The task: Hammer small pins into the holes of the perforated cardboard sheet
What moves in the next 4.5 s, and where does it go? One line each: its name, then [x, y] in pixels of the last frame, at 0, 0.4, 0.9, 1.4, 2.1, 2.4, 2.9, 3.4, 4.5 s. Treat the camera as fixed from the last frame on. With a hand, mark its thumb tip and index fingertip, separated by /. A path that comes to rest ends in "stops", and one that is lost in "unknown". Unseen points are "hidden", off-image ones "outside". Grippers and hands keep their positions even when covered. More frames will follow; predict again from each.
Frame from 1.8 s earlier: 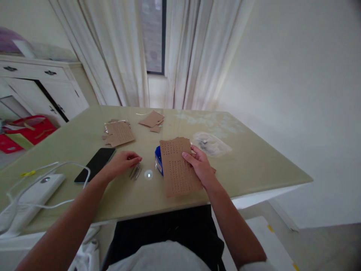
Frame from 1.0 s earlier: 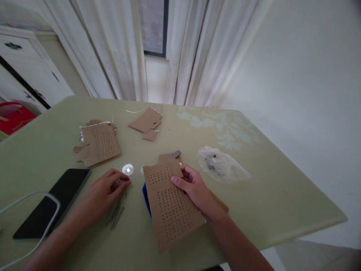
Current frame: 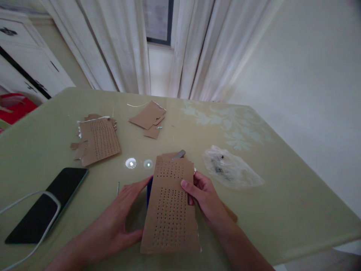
perforated cardboard sheet: [171, 205] [169, 211] [168, 214] stops
blue tape roll: [149, 194] [146, 201] [147, 207] stops
small metal pin: hidden hidden hidden [118, 185] [130, 179] [133, 176] [136, 180] [138, 180] [143, 182]
left hand: [148, 220]/[151, 178] [146, 220]/[150, 181] [136, 203]/[139, 177] [119, 187]/[114, 193] [133, 181]/[134, 180] [136, 173]/[138, 177] [138, 179]/[139, 181] [137, 180]/[137, 181] [142, 184]/[148, 184]
right hand: [180, 180]/[179, 178] [176, 185]/[178, 176] [184, 174]/[182, 186] [195, 166]/[192, 175] [191, 169]/[191, 175] [185, 172]/[184, 179] [180, 176]/[183, 181] stops

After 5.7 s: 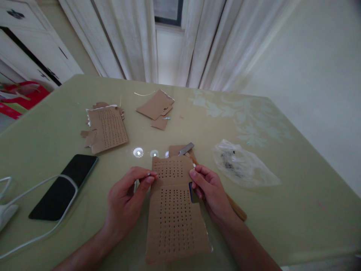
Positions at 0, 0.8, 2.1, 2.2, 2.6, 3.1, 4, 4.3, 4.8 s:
wooden-handled hammer: [209, 178] [214, 175] [210, 195] [223, 194] [222, 186] [211, 180] [215, 173] [219, 174] [224, 174]
small metal pin: [151, 175] [159, 174] [161, 174] [163, 173] [162, 174] [161, 175] stops
small metal pin: hidden hidden hidden hidden hidden hidden [141, 174] [146, 171] [141, 164]
left hand: [150, 177]/[156, 178] [156, 174]/[159, 179] [159, 175]/[164, 176] [161, 175]/[165, 175] [161, 176]/[165, 174] [165, 181]/[164, 170] [142, 176]/[136, 181] [144, 174]/[143, 177] [143, 162]/[147, 159]
right hand: [189, 169]/[189, 174] [199, 164]/[198, 164] [193, 190]/[193, 192] [198, 186]/[197, 189] [200, 179]/[203, 186] [190, 176]/[190, 180] [196, 170]/[196, 177] [197, 169]/[197, 176] [201, 168]/[201, 176]

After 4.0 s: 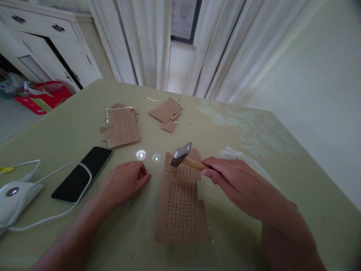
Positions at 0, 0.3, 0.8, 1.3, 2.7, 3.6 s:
wooden-handled hammer: [220, 172] [223, 174] [228, 173] [227, 174] [222, 180] [217, 181]
small metal pin: [148, 172] [153, 169] [153, 159] [163, 165] [165, 170] hidden
left hand: [148, 174]/[143, 178] [151, 172]/[149, 175] [155, 157]/[157, 156] [163, 167]/[164, 168] [165, 170]/[167, 174] [169, 179]/[169, 171]
right hand: [202, 168]/[201, 176] [203, 168]/[202, 175] [207, 166]/[206, 175] [204, 168]/[204, 176] [201, 172]/[198, 178] [196, 176]/[197, 183]

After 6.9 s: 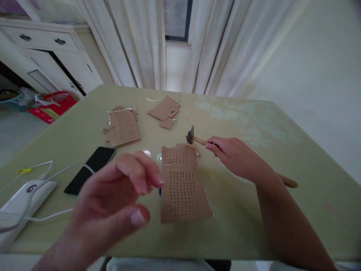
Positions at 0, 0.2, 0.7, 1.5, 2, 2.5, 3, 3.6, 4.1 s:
wooden-handled hammer: [227, 153] [229, 154] [230, 155] [233, 156] [234, 155] [235, 154] [226, 161] stops
small metal pin: hidden hidden hidden [131, 184] [125, 179] [169, 155] [167, 158] stops
left hand: [149, 202]/[142, 193] [130, 172]/[129, 172] [127, 185]/[127, 188] [131, 184]/[129, 187] [123, 179]/[121, 187] [168, 154]/[169, 155] [166, 159]/[169, 163] stops
right hand: [207, 145]/[207, 151] [208, 144]/[209, 152] [208, 146]/[209, 153] [209, 146]/[210, 153] [211, 146]/[212, 153] [214, 144]/[215, 153] [205, 157]/[205, 164] stops

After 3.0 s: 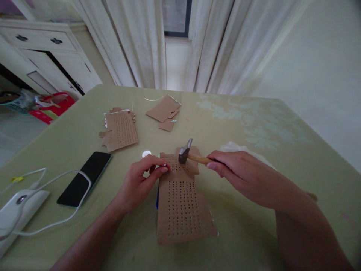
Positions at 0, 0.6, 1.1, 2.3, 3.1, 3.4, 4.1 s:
wooden-handled hammer: [230, 169] [231, 169] [230, 170] [235, 177] [226, 179] [221, 179] [230, 172]
small metal pin: [165, 166] [167, 166] [167, 167] [170, 169] [170, 174] stops
left hand: [165, 166]/[167, 169] [166, 167]/[169, 170] [166, 167]/[169, 171] [168, 170]/[171, 174] [171, 176]/[172, 176] [173, 179]/[174, 169] [131, 173]/[130, 173]
right hand: [207, 163]/[207, 170] [206, 163]/[207, 171] [206, 163]/[208, 172] [208, 169]/[205, 179] [201, 175]/[200, 180] [198, 174]/[197, 180] [204, 165]/[203, 172]

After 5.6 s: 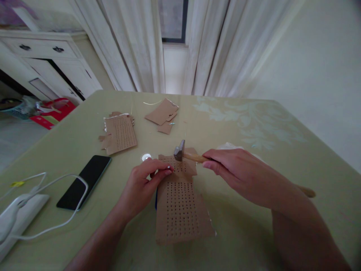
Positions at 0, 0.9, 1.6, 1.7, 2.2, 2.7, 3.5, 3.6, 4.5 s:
wooden-handled hammer: [228, 167] [225, 174] [224, 176] [226, 174] [223, 177] [221, 176] [222, 172] [226, 171] [233, 167]
left hand: [168, 169]/[171, 171] [169, 170]/[173, 175] [168, 170]/[172, 175] [168, 170]/[172, 175] [169, 172]/[173, 176] [173, 181]/[170, 159] [155, 171]/[153, 162] [142, 177]/[138, 176] [149, 163]/[148, 166]
right hand: [202, 161]/[197, 166] [202, 169]/[202, 177] [200, 172]/[200, 179] [200, 169]/[200, 177] [199, 172]/[200, 180] [197, 173]/[198, 178] [197, 169]/[198, 175] [201, 166]/[201, 174] [207, 160]/[207, 170]

